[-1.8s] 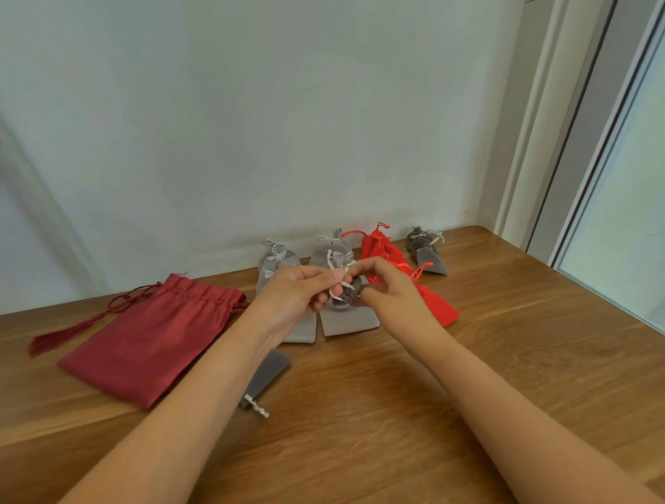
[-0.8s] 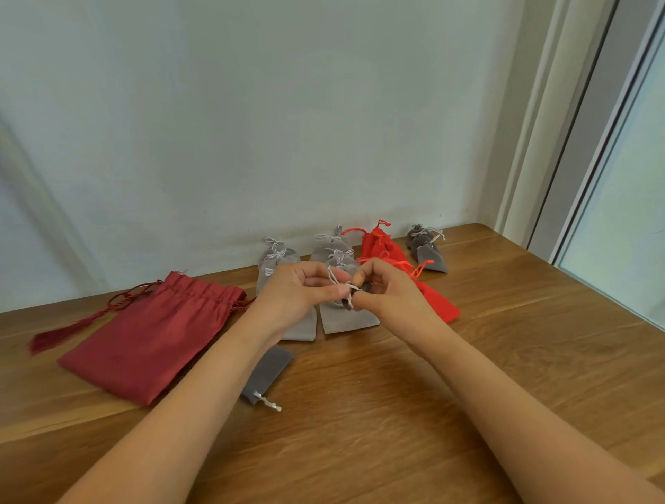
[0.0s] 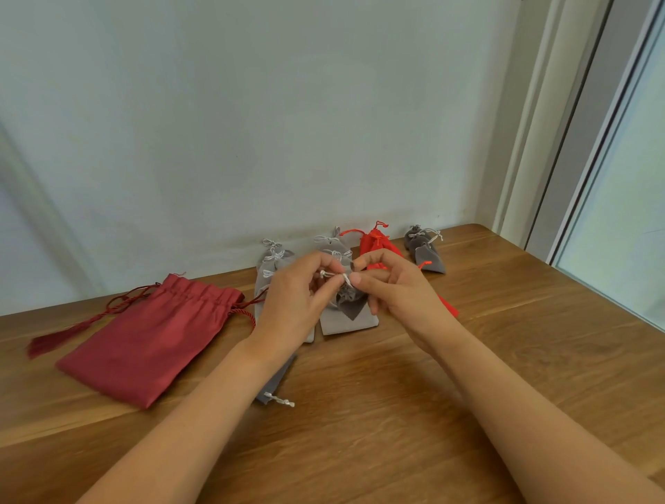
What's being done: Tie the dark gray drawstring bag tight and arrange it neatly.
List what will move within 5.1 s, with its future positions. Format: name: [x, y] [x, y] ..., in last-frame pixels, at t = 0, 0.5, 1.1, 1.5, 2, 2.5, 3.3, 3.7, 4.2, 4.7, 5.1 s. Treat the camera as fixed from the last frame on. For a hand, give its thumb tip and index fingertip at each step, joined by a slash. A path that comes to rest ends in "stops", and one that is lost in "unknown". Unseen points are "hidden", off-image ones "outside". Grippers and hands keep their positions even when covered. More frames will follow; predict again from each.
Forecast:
small dark gray drawstring pouch: [352, 301] [361, 315] [376, 330] [358, 330] [377, 326] [378, 325] [355, 347] [358, 349] [373, 333] [366, 324] [367, 333]
left hand: [344, 276]/[346, 271] [345, 273]/[345, 272] [353, 295]/[355, 295] [335, 298]/[332, 305] [343, 297]/[341, 305] [349, 298]/[345, 302] [348, 293]/[353, 304] [351, 310]/[360, 323] [350, 297]/[360, 303] [345, 307]/[346, 297] [344, 312]/[331, 305]
right hand: [349, 277]/[356, 269] [348, 289]/[354, 273] [355, 299]/[358, 293] [372, 296]/[359, 300] [392, 292]/[379, 294] [398, 296]/[387, 295] [351, 297]/[354, 278] [349, 301]/[357, 285] [352, 303]/[354, 289] [360, 304]/[371, 290] [354, 308]/[352, 300]

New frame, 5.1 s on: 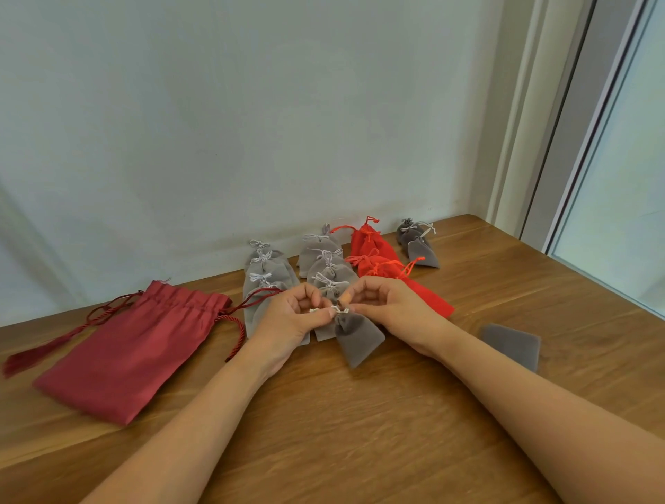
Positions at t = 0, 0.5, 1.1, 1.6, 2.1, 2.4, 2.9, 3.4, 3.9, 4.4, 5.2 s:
small dark gray drawstring pouch: [357, 338] [338, 341] [339, 346] [343, 327] [360, 332] [353, 339] [440, 257] [430, 260] stops
small dark gray drawstring pouch: [512, 346] [512, 346] [512, 346] [512, 346] [512, 346] [512, 346] [512, 346] [512, 346] [444, 353] [340, 303] [345, 316]
left hand: [335, 314]/[321, 308] [339, 310]/[344, 303] [342, 309]/[343, 305] [327, 299]/[334, 307] [334, 303]/[333, 307] [333, 301]/[329, 306] [339, 310]/[340, 309] [347, 319]/[340, 324] [346, 307]/[344, 314] [345, 306]/[356, 288] [336, 295]/[347, 297]
right hand: [345, 310]/[343, 302] [346, 311]/[350, 300] [345, 314]/[356, 298] [351, 308]/[370, 292] [359, 303]/[362, 295] [349, 327]/[352, 305] [454, 254]/[459, 244] [447, 283]/[456, 268] [443, 324]/[434, 319] [344, 290]/[336, 294] [343, 281]/[339, 287]

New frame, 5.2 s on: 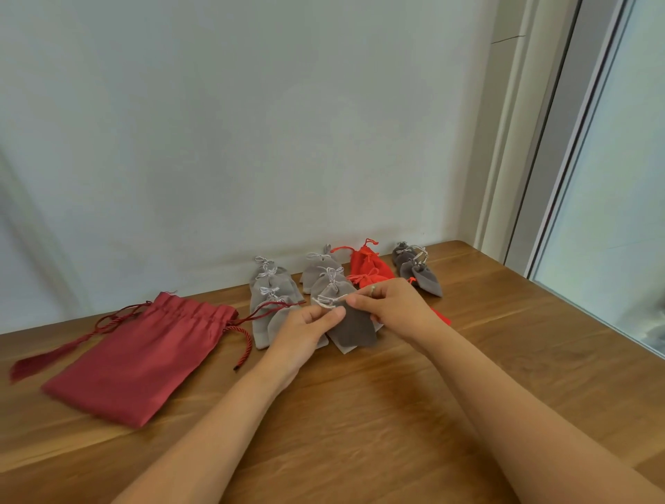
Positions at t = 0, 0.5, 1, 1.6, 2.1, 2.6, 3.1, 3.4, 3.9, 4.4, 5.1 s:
small dark gray drawstring pouch: [352, 325] [348, 329] [359, 307] [350, 339] [349, 344] [350, 332] [356, 327] [351, 325] [346, 329] [353, 328] [346, 333]
left hand: [341, 309]/[350, 311] [332, 305]/[342, 305] [314, 298]/[318, 297] [337, 311]/[340, 330] [345, 322]/[351, 330] [332, 313]/[342, 318] [333, 311]/[342, 310] [324, 306]/[337, 304] [321, 308]/[330, 302] [333, 317]/[328, 304] [331, 323]/[339, 313]
right hand: [348, 295]/[343, 301] [347, 308]/[355, 320] [383, 270]/[367, 274] [336, 298]/[328, 303] [330, 297]/[319, 303] [330, 316]/[329, 304] [347, 289]/[344, 296] [339, 302]/[338, 303] [338, 319]/[336, 319] [344, 304]/[342, 307] [343, 339]/[337, 327]

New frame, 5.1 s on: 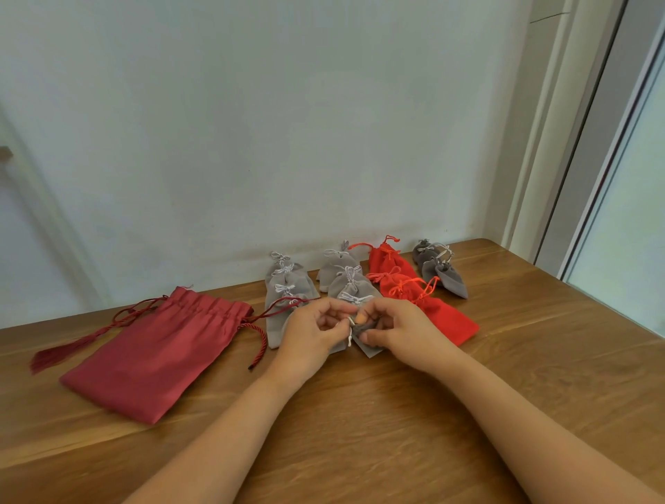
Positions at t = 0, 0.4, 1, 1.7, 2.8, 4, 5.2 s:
small dark gray drawstring pouch: [366, 336] [374, 341] [370, 346] [370, 355] [459, 294] [452, 272] [443, 249]
stack of light gray pouches: [289, 293] [289, 293] [289, 293] [289, 293] [289, 293] [283, 285] [291, 316]
small bright red pouches: [409, 290] [409, 290] [409, 290] [409, 290] [409, 290] [409, 290] [384, 258]
left hand: [349, 323]/[358, 314] [354, 313]/[360, 310] [354, 319]/[359, 316] [350, 317]/[356, 321] [371, 343]/[369, 345] [320, 302]/[285, 268] [336, 319]/[298, 277]
right hand: [361, 341]/[355, 328] [357, 314]/[368, 311] [363, 325]/[372, 315] [380, 322]/[393, 319] [465, 281]/[458, 273] [438, 266]/[443, 258] [352, 269]/[348, 254]

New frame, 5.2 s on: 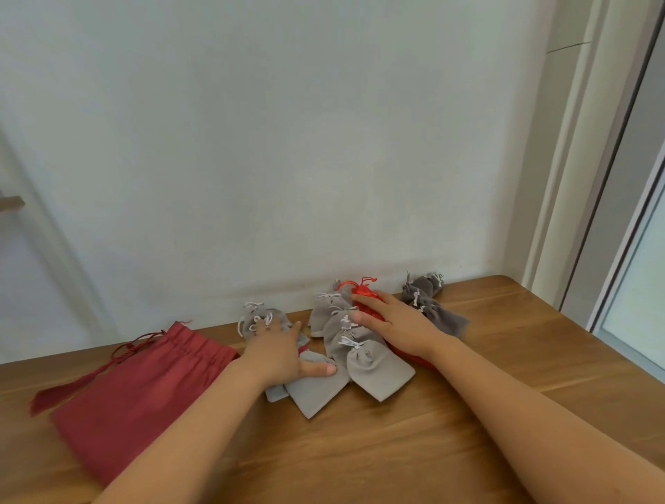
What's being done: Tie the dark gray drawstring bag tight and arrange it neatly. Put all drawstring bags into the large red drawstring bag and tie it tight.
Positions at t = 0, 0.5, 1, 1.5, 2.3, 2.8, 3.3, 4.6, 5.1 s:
large red tasseled drawstring bag: [135, 400] [135, 400] [135, 400] [135, 400] [135, 400] [135, 400] [135, 400] [310, 366] [466, 471]
stack of light gray pouches: [286, 364] [281, 381] [261, 360] [261, 360] [261, 360] [281, 341] [306, 353] hidden hidden
pile of light gray pouches: [356, 346] [356, 346] [356, 351] [356, 346] [353, 344] [370, 326] [371, 328] hidden hidden
small bright red pouches: [379, 314] [374, 323] [393, 325] [393, 325] [429, 349] [426, 321] [514, 341] stops
bunch of tied dark gray pouches: [421, 292] [421, 292] [411, 289] [416, 294] [427, 305] [419, 291] [424, 290] hidden [467, 324]
left hand: [333, 370]/[298, 317] [333, 313]/[298, 282] [371, 368]/[340, 307] [366, 366]/[337, 308] [359, 343]/[314, 285] [391, 343]/[346, 292] [318, 302]/[298, 283] [289, 285]/[296, 292] [353, 336]/[385, 369]
right hand: [351, 315]/[351, 294] [353, 287]/[347, 283] [394, 295]/[422, 275] [407, 307]/[405, 299] [397, 322]/[409, 283] [403, 319]/[407, 288] [408, 289]/[416, 277] [385, 252]/[377, 234] [444, 348]/[468, 383]

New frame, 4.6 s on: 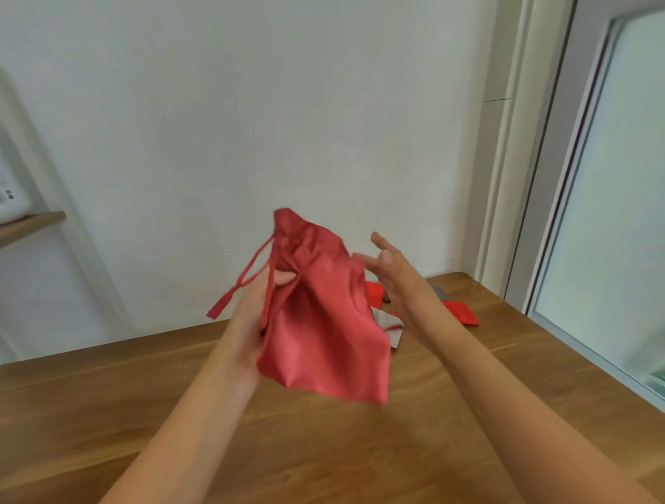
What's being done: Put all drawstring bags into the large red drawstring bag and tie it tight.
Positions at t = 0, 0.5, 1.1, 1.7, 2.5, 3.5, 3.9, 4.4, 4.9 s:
large red tasseled drawstring bag: [324, 317] [418, 384] [451, 358] [429, 348] [391, 323] [394, 311] [371, 328] [370, 319] [390, 365]
left hand: [302, 274]/[309, 277] [345, 310]/[367, 335] [389, 342]/[399, 351] [380, 345]/[384, 330] [319, 310]/[326, 302] [295, 292]/[288, 320] [272, 286]/[261, 293] [264, 303]/[260, 290] [299, 331]/[300, 359]
right hand: [366, 251]/[360, 239] [407, 315]/[422, 337] [426, 304]/[433, 328] [477, 330]/[497, 350] [500, 314]/[508, 330] [516, 281]/[518, 285] [482, 299]/[519, 320] [496, 276]/[528, 296] [499, 331]/[530, 354]

